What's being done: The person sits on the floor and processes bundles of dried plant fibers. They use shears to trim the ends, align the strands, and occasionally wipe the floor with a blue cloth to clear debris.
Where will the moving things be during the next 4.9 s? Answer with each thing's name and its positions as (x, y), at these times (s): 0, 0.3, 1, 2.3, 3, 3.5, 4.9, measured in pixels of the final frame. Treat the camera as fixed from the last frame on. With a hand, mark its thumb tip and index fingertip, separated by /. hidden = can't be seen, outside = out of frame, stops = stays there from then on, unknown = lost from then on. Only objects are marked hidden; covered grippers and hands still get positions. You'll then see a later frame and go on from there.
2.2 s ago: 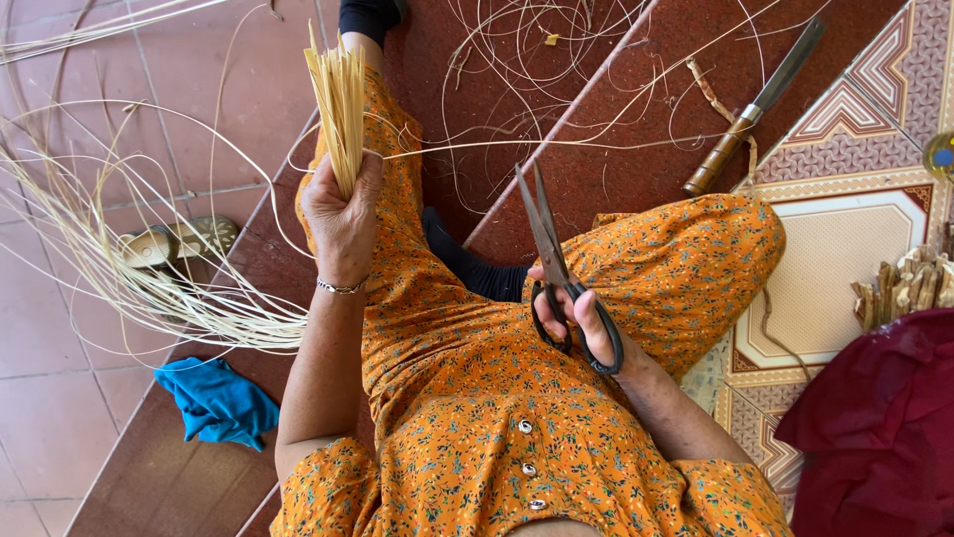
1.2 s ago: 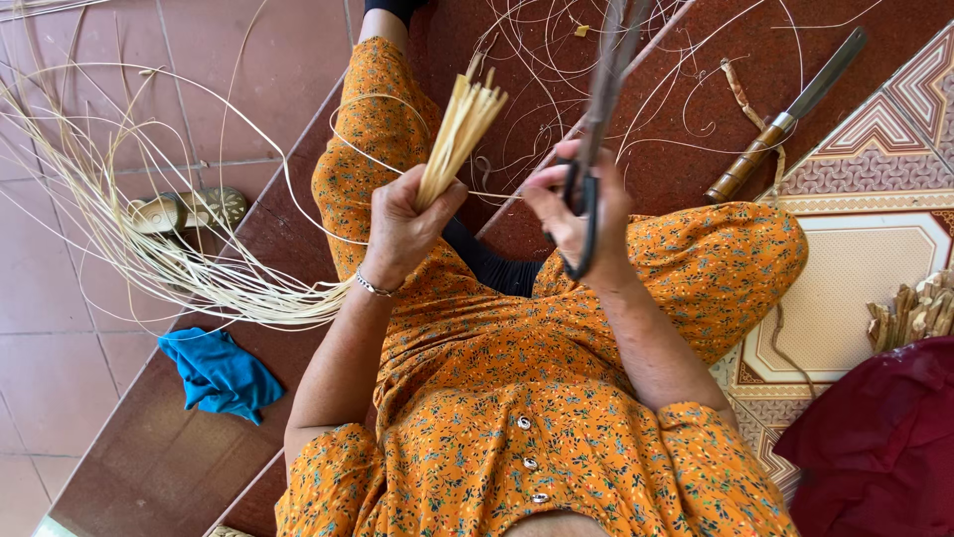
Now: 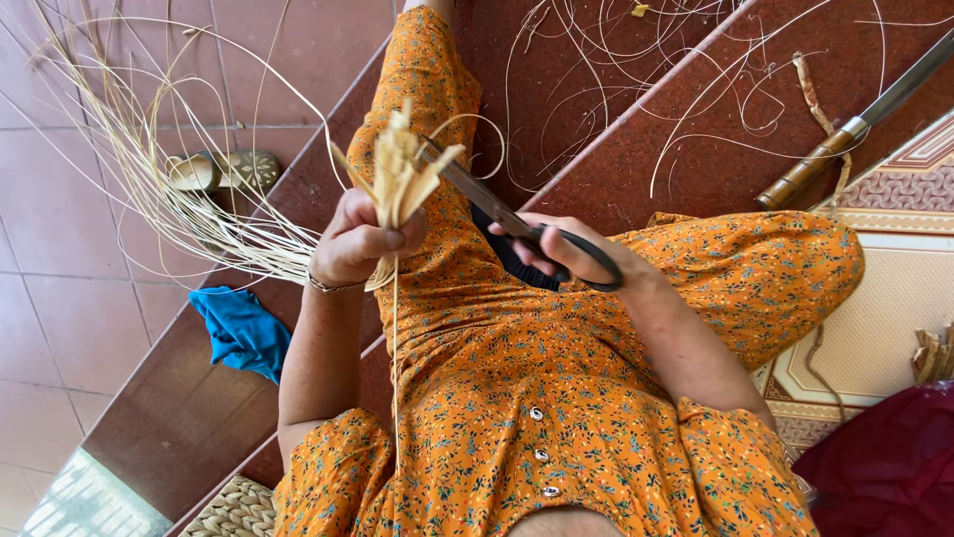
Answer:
bundle of pale plant fibers: (298, 261) (299, 265) (326, 276) (357, 275) (365, 272) (368, 263) (374, 267)
black-handled shears: (514, 224) (493, 193) (710, 104) stops
thin fiber tying strand: (395, 321) (406, 319) (519, 144) (507, 143) (541, 213) (538, 198) (532, 140)
left hand: (393, 241)/(396, 243) (405, 239)/(413, 242) (456, 141)/(456, 140) (517, 159)/(520, 150) (526, 237)/(527, 237) (548, 217)/(538, 190) (584, 242)/(573, 222)
right hand: (557, 238)/(497, 230) (520, 200)/(475, 214) (680, 137)/(742, 100) (561, 199)/(550, 175) (556, 195)/(551, 187) (553, 225)/(558, 226) (570, 169)/(574, 158)

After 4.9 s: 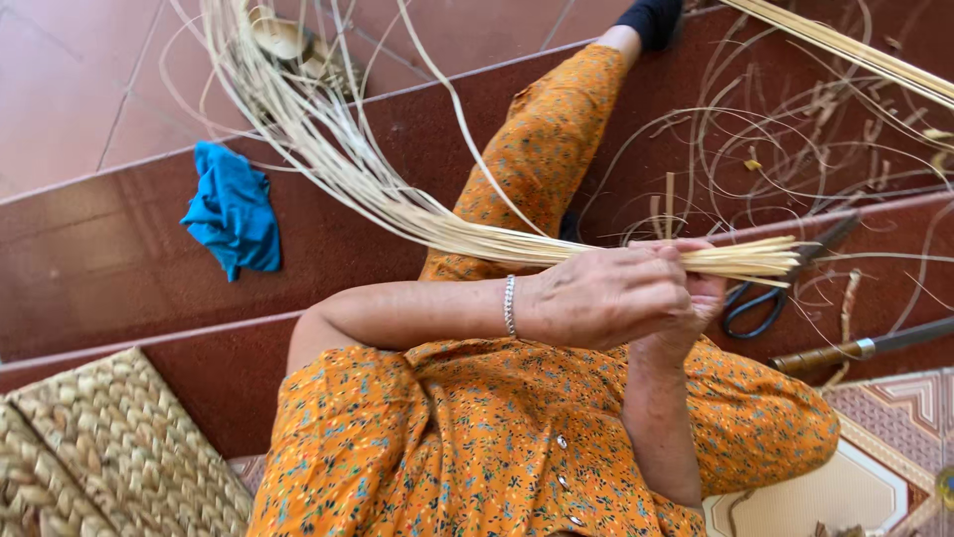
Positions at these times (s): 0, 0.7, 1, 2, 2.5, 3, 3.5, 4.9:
bundle of pale plant fibers: (455, 236) (425, 209) (415, 194) (428, 204) (425, 215) (428, 208) (515, 241) (502, 148)
thin fiber tying strand: (668, 216) (615, 242) (592, 254) (621, 244) (618, 256) (632, 258) hidden hidden
left hand: (680, 325)/(683, 303) (588, 251)/(615, 232) (572, 258)/(584, 253) (585, 241)/(612, 224) (592, 242)/(601, 235) (630, 251)/(608, 235) (570, 214)/(562, 223) (495, 199)/(499, 177)
right hand: (668, 256)/(676, 249) (621, 253)/(629, 250) (608, 244)/(611, 241) (637, 267)/(632, 246) (639, 267)/(646, 248) (650, 273)/(655, 248) (889, 298)/(888, 281) (951, 278)/(923, 270)

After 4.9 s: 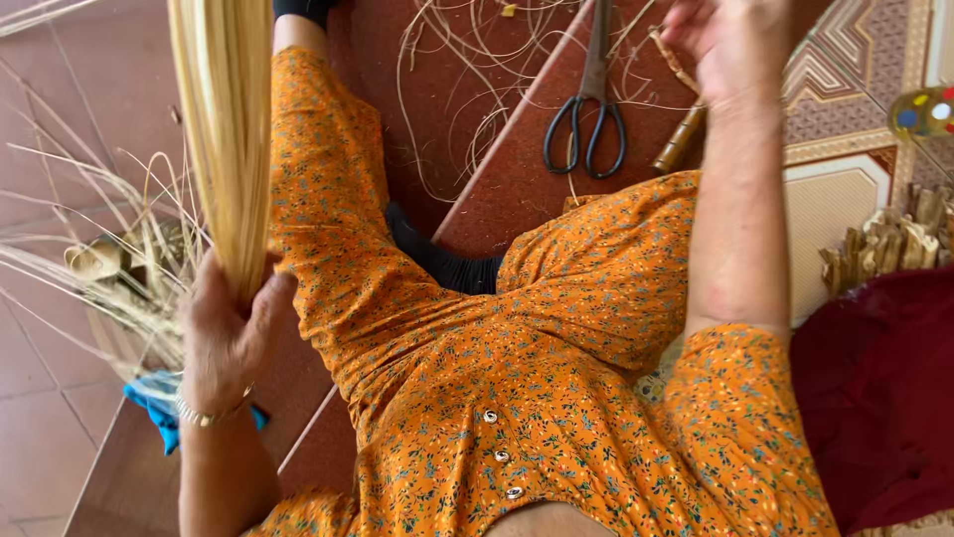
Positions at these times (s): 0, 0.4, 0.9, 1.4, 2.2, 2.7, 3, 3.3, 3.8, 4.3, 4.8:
bundle of pale plant fibers: (238, 239) (307, 204) (315, 226) (327, 230) (335, 225) (325, 223) (317, 212) (363, 215) (378, 195) (390, 199) (384, 226)
thin fiber tying strand: hidden hidden hidden hidden hidden (470, 63) (483, 65) (465, 136) (406, 181) (413, 225) (394, 184)
left hand: (276, 279)/(266, 258) (305, 230)/(301, 215) (322, 234)/(310, 223) (342, 236)/(325, 221) (350, 227)/(334, 215) (343, 215)/(330, 207) (347, 204)/(333, 190) (399, 222)/(388, 204) (375, 201)/(382, 169) (374, 171)/(378, 168) (400, 199)/(392, 186)
right hand: outside (542, 64)/(536, 71) (533, 75)/(529, 73) (480, 119)/(467, 113) (503, 124)/(489, 120) (472, 86)/(466, 61) (502, 92)/(496, 87) (474, 159)/(471, 160) (453, 225)/(442, 221) (447, 249)/(443, 247) (357, 135)/(363, 129)

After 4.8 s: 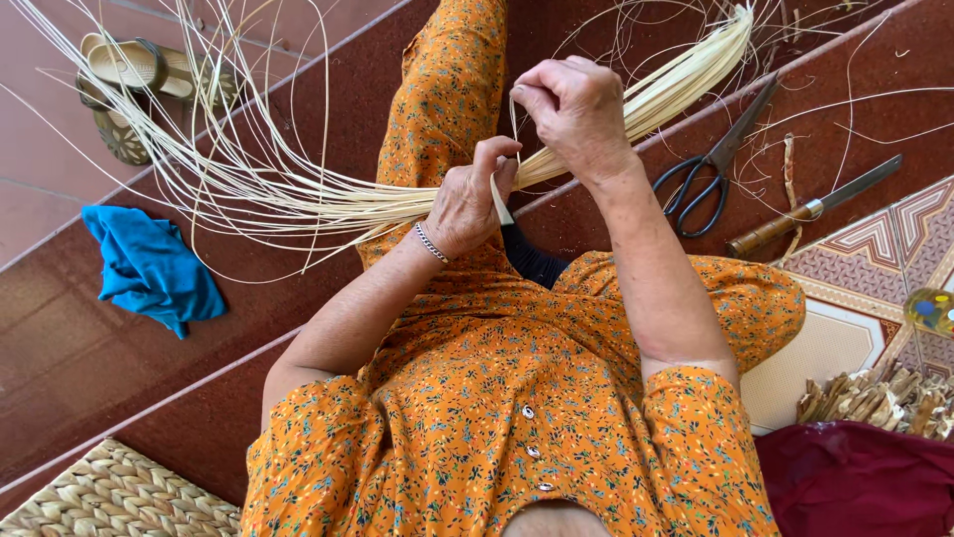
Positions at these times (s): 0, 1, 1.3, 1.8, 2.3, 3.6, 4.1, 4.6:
bundle of pale plant fibers: (484, 182) (477, 165) (481, 156) (477, 150) (483, 144) (486, 156) (497, 188) (497, 190)
thin fiber tying strand: (516, 149) (495, 176) (495, 188) (493, 166) (447, 155) (458, 138) (505, 139) (514, 141)
left hand: (514, 166)/(513, 150) (475, 113)/(499, 143) (474, 117)/(496, 145) (465, 97)/(486, 124) (477, 135)/(484, 119) (492, 138)/(502, 128) (522, 161)/(518, 161) (525, 160)/(519, 125)
right hand: (510, 88)/(519, 85) (493, 172)/(498, 136) (493, 169)/(483, 145) (497, 182)/(495, 168) (507, 173)/(485, 186) (500, 155)/(487, 133) (521, 202)/(522, 198) (511, 175)/(524, 181)

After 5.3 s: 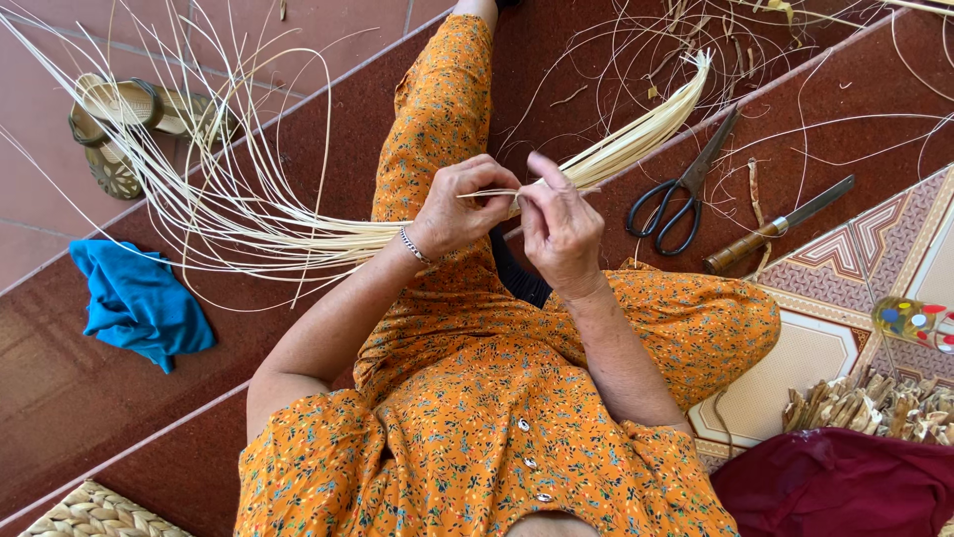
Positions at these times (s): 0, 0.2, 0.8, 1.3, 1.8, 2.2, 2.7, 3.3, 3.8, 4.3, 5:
bundle of pale plant fibers: (492, 212) (506, 206) (505, 209) (502, 211) (493, 206) (504, 207) (496, 211) (504, 202) (512, 194) (509, 200) (504, 208)
thin fiber tying strand: (504, 192) (517, 182) (505, 202) (508, 211) (503, 206) (517, 214) (512, 212) (512, 197) (512, 175) (507, 188) (507, 202)
left hand: (513, 197)/(513, 186) (503, 196)/(503, 169) (505, 204)/(503, 195) (492, 206)/(482, 206) (465, 179)/(453, 187) (507, 166)/(501, 179) (503, 171)/(509, 166) (511, 209)/(511, 198) (509, 191)/(509, 187) (507, 196)/(501, 165) (499, 199)/(496, 191)
right hand: (523, 195)/(528, 192) (522, 190)/(533, 178) (528, 199)/(522, 205) (527, 219)/(524, 205) (532, 224)/(531, 215) (527, 224)/(527, 222) (530, 233)/(528, 227) (525, 198)/(522, 202) (581, 199)/(530, 167) (512, 203)/(519, 179) (514, 204)/(514, 199)

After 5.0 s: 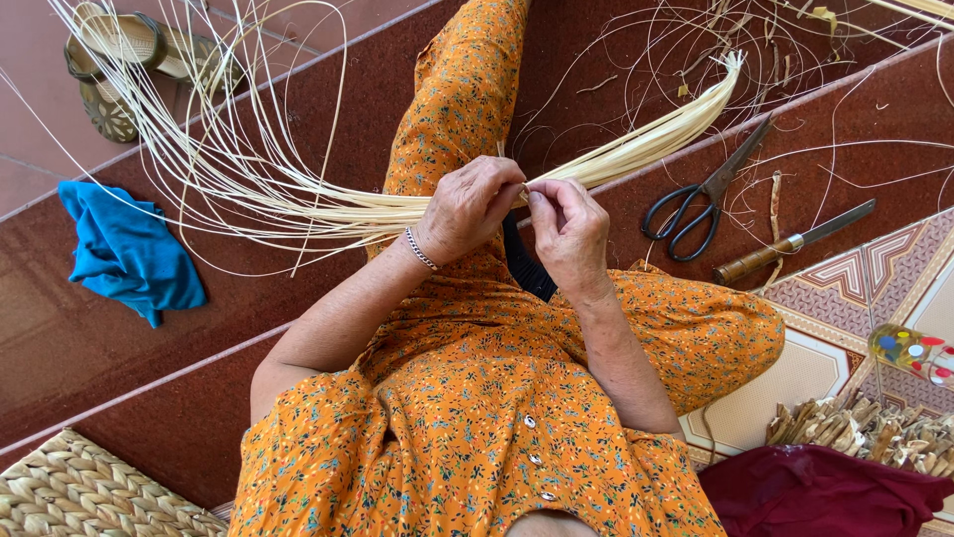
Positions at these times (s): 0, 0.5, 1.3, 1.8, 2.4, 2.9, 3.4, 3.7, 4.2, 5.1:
bundle of pale plant fibers: (522, 195) (518, 200) (503, 208) (489, 244) (438, 251) outside (138, 99) (123, 188) (84, 149) (110, 247)
thin fiber tying strand: (525, 189) (524, 192) (538, 219) (501, 242) (456, 254) hidden hidden hidden hidden hidden
left hand: (518, 186)/(516, 178) (514, 204)/(508, 198) (496, 229)/(488, 189) (451, 261)/(453, 229) (400, 233)/(386, 222) (288, 62)/(264, 52) (36, 36)/(64, 49) (254, 219)/(290, 198) (174, 199)/(148, 188) (202, 267)/(179, 272)
right hand: (531, 193)/(532, 188) (531, 198)/(532, 192) (580, 213)/(568, 210) (803, 143)/(754, 129) outside (833, 92)/(815, 92) (441, 102)/(438, 97) (346, 214)/(346, 204) (368, 218)/(357, 201) (469, 167)/(448, 167)

